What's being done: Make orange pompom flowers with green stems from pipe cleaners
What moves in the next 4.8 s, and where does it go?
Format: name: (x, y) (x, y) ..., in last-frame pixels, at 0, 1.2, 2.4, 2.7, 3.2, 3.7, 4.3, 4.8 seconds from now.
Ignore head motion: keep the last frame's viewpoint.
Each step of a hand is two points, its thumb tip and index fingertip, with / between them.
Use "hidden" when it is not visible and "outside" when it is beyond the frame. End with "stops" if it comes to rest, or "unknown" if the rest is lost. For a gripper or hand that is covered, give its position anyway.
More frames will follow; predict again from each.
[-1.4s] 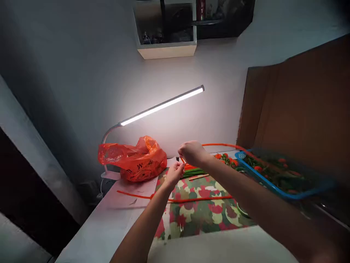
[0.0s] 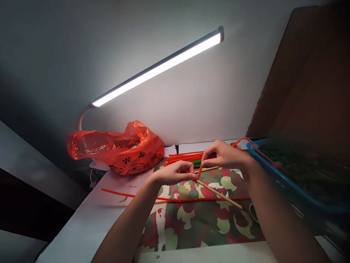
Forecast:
wooden stick: (217, 193) (209, 142) (197, 136) (215, 149) (208, 179) (197, 145) (215, 156) (200, 172)
orange pipe cleaner: (227, 148) (233, 154) (228, 150) (234, 154) (222, 154) (223, 147) (229, 159) (220, 156)
left hand: (199, 178)/(189, 178) (193, 153)/(190, 164) (186, 147)/(186, 159) (190, 159)/(188, 172) (190, 175)/(185, 188) (186, 153)/(184, 165) (191, 163)/(188, 175) (192, 170)/(185, 181)
right hand: (203, 165)/(205, 168) (199, 154)/(203, 158) (197, 151)/(202, 157) (201, 156)/(205, 158) (195, 174)/(198, 175) (194, 151)/(194, 157) (200, 165)/(202, 166) (197, 169)/(199, 173)

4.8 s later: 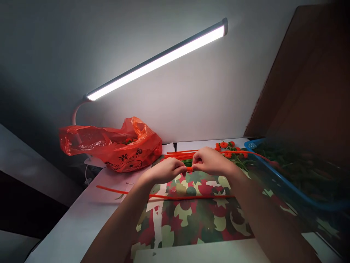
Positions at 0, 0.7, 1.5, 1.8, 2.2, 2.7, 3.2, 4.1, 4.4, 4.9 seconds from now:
wooden stick: (198, 169) (195, 135) (192, 172) (191, 151) (194, 135) (204, 173) (193, 164) (200, 168) (195, 153) (208, 163)
orange pipe cleaner: (219, 154) (222, 158) (219, 167) (215, 155) (218, 155) (218, 165) (211, 153) (205, 158) (204, 153) (206, 162)
left hand: (190, 168)/(182, 179) (181, 145)/(182, 155) (182, 170)/(174, 180) (178, 155)/(173, 165) (181, 146)/(179, 155) (184, 170)/(178, 182) (181, 165)/(175, 176) (190, 174)/(183, 183) (186, 158)/(183, 167) (193, 166)/(188, 177)
right hand: (195, 166)/(197, 171) (189, 146)/(189, 147) (190, 167)/(191, 174) (188, 151)/(187, 156) (189, 144)/(187, 146) (197, 173)/(196, 173) (194, 162)/(195, 167) (200, 167)/(201, 167) (197, 155)/(198, 156) (204, 165)/(205, 168)

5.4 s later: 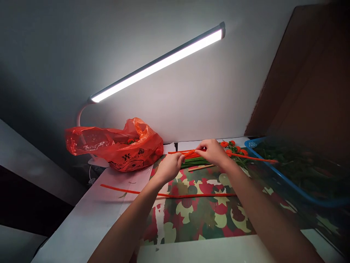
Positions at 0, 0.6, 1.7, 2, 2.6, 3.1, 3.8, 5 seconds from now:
wooden stick: (195, 151) (198, 148) (192, 145) (192, 142) (207, 161) (205, 176) (202, 177) (191, 147)
orange pipe cleaner: (202, 150) (197, 149) (193, 145) (192, 143) (201, 162) (200, 175) (198, 177) (190, 148)
left hand: (185, 157)/(183, 166) (184, 152)/(181, 162) (182, 151)/(181, 162) (182, 151)/(179, 160) (189, 163)/(178, 171) (191, 174)/(180, 182) (189, 174)/(180, 182) (178, 152)/(174, 162)
right hand: (196, 152)/(196, 154) (197, 152)/(196, 153) (196, 145)/(195, 148) (194, 142)/(194, 144) (206, 164)/(208, 164) (207, 176)/(207, 177) (204, 183)/(206, 181) (193, 148)/(192, 149)

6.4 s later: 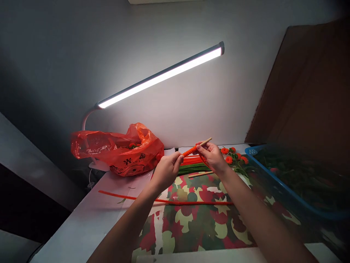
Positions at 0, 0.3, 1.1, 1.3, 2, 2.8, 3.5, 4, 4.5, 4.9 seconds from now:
orange pipe cleaner: (194, 150) (194, 150) (195, 153) (194, 152) (192, 152) (189, 157) (189, 157) (189, 156) (191, 153) (192, 151)
left hand: (183, 156)/(179, 167) (182, 156)/(180, 166) (182, 159)/(179, 164) (181, 158)/(179, 164) (184, 158)/(179, 167) (185, 160)/(188, 155) (187, 160)/(190, 157) (188, 159)/(191, 155) (188, 159)/(188, 158) (185, 157)/(184, 156)
right hand: (197, 145)/(196, 145) (196, 146)/(196, 145) (195, 150)/(195, 155) (196, 149)/(195, 153) (196, 148)/(197, 153) (191, 155)/(191, 161) (187, 157)/(188, 160) (189, 157)/(189, 159) (195, 148)/(197, 154) (197, 145)/(198, 151)

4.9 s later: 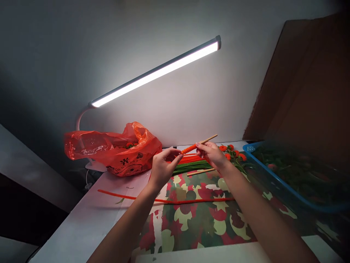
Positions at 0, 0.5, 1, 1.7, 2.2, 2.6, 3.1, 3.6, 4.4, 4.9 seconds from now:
wooden stick: (199, 145) (199, 143) (196, 148) (196, 146) (199, 147) (197, 149) (198, 144) (200, 148) (201, 177) (194, 164)
orange pipe cleaner: (190, 149) (191, 148) (189, 151) (188, 150) (191, 153) (190, 156) (190, 150) (190, 152) (194, 176) (188, 164)
left hand: (183, 156)/(182, 154) (182, 155)/(181, 154) (183, 156)/(180, 155) (180, 157)/(182, 158) (185, 159)/(181, 170) (184, 162)/(177, 172) (184, 155)/(183, 166) (181, 153)/(171, 165) (186, 173)/(172, 180) (181, 164)/(170, 173)
right hand: (195, 143)/(196, 149) (200, 137)/(198, 144) (192, 149)/(190, 150) (192, 147)/(193, 149) (196, 152)/(196, 153) (195, 151)/(194, 155) (196, 145)/(194, 149) (198, 152)/(194, 152) (202, 176)/(205, 178) (198, 163)/(197, 166)

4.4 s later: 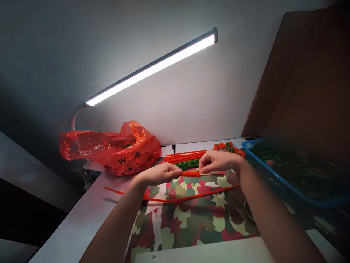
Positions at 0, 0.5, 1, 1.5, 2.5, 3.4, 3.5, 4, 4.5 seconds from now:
wooden stick: (199, 175) (192, 162) (190, 149) (192, 142) (194, 160) (189, 146) (190, 147) (196, 166) (189, 151)
orange pipe cleaner: (192, 174) (186, 162) (184, 152) (186, 148) (188, 161) (184, 150) (184, 151) (188, 167) (185, 153)
left hand: (185, 172)/(171, 178) (179, 162)/(168, 171) (178, 152)/(169, 163) (178, 152)/(170, 165) (180, 162)/(169, 170) (176, 151)/(170, 163) (176, 153)/(170, 164) (181, 166)/(168, 172) (176, 154)/(169, 163)
right hand: (200, 174)/(204, 176) (196, 161)/(196, 164) (191, 150)/(190, 152) (192, 144)/(194, 146) (197, 156)/(195, 160) (190, 146)/(190, 148) (190, 150)/(190, 151) (199, 162)/(199, 164) (195, 148)/(194, 152)

